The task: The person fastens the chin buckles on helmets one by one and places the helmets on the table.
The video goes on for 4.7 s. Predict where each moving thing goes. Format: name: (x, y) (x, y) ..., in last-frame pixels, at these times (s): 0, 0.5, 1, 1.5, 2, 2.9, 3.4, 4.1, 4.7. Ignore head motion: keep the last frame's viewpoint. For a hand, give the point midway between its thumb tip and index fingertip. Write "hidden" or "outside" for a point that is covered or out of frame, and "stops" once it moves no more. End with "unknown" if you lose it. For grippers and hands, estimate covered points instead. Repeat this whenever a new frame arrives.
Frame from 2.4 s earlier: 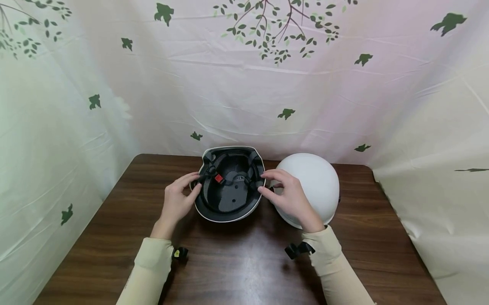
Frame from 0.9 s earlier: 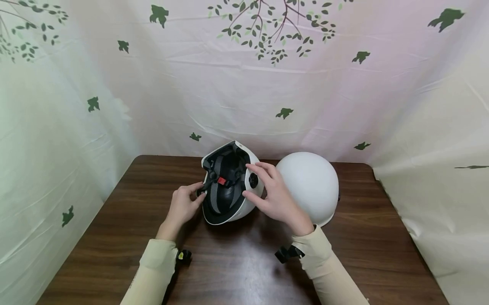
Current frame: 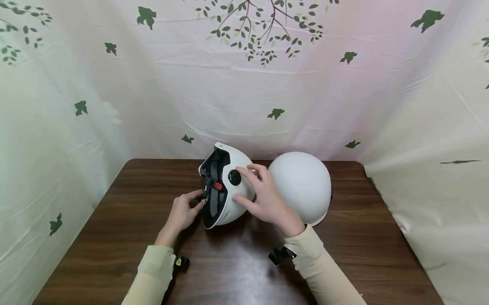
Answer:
left hand: (206, 198) (208, 199) (213, 181) (231, 175) (229, 175) (225, 175) (221, 175) (210, 171) (201, 171)

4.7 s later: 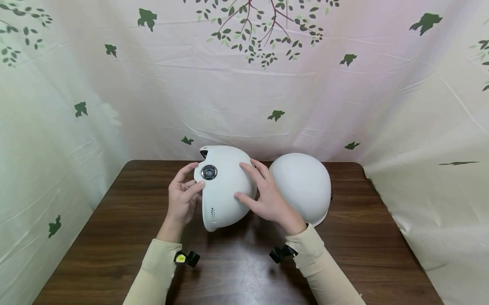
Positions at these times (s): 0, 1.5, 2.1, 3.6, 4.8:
left hand: (202, 173) (191, 172) (191, 177) (211, 183) (224, 183)
right hand: (240, 181) (244, 181) (243, 183) (243, 195) (305, 174)

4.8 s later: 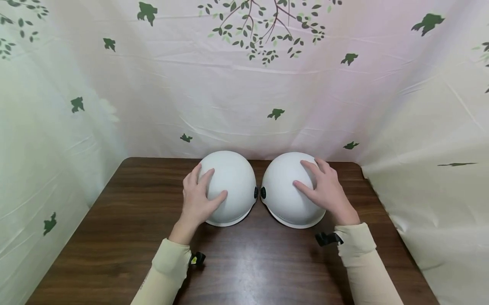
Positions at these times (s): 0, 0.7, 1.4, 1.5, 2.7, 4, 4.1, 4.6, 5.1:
left hand: (223, 181) (276, 202) (279, 197) (280, 197) (271, 188) (274, 187) (273, 187) (272, 181) (273, 175)
right hand: (304, 173) (303, 173) (303, 174) (304, 174) (323, 168) stops

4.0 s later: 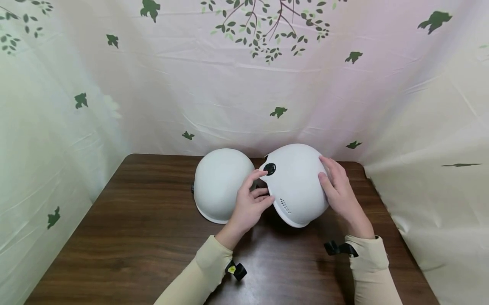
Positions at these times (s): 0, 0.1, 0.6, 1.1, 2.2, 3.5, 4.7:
left hand: (276, 186) (275, 186) (274, 179) (275, 174) (285, 176) (279, 184) (276, 198)
right hand: (324, 166) (323, 167) (321, 168) (323, 167) (311, 176) (309, 173) (332, 167)

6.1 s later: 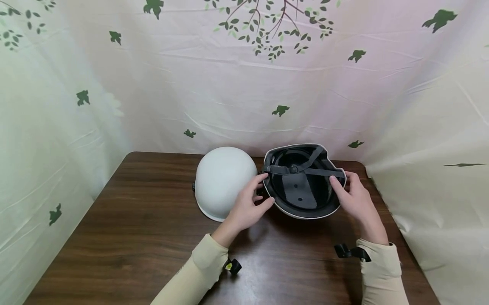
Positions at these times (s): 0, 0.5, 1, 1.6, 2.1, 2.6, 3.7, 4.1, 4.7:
left hand: (274, 187) (271, 186) (269, 181) (267, 182) (271, 171) (270, 164) stops
right hand: (343, 176) (343, 178) (341, 176) (337, 166) (297, 160) (280, 159) (281, 161) (280, 165) (277, 172)

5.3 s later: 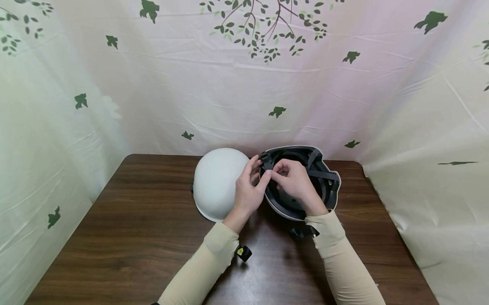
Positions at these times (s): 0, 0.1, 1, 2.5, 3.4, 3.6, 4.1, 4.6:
right hand: (275, 173) (275, 170) (277, 169) (284, 168) (284, 163) (280, 164) stops

